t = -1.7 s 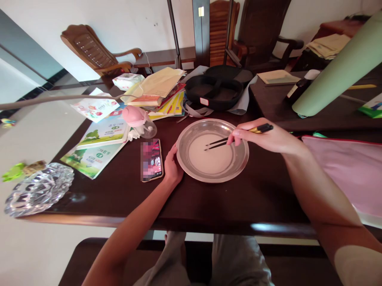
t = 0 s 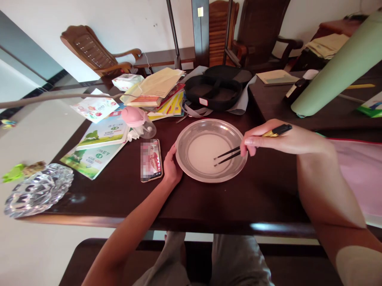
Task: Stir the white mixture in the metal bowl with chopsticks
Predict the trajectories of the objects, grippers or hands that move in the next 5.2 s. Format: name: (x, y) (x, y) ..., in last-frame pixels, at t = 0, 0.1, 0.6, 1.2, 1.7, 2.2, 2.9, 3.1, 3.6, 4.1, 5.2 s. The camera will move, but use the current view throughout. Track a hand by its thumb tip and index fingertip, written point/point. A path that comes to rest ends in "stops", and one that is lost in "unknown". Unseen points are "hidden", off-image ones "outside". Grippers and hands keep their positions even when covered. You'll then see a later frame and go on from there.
pair of black chopsticks with gold bands: (253, 144) (239, 148) (255, 140) (251, 136) (232, 139) (237, 147) (243, 148) (230, 139) (248, 151) (249, 136) (241, 152)
right hand: (237, 147)/(248, 159) (227, 146)/(236, 158) (237, 140)/(250, 154) (234, 133)/(247, 148) (220, 137)/(234, 150) (224, 148)/(232, 160) (227, 150)/(234, 162) (217, 139)/(226, 152) (230, 154)/(236, 166) (232, 132)/(241, 149) (225, 156)/(231, 167)

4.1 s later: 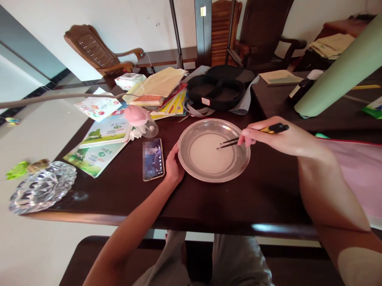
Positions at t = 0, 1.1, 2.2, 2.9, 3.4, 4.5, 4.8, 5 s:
pair of black chopsticks with gold bands: (253, 136) (244, 153) (243, 139) (232, 148) (266, 145) (233, 142) (259, 147) (236, 151)
right hand: (236, 132)/(244, 149) (229, 156)/(234, 167) (228, 138)/(237, 152) (219, 151)/(225, 163) (245, 146)/(259, 161) (220, 140)/(229, 155) (238, 147)/(248, 162) (222, 155)/(229, 166)

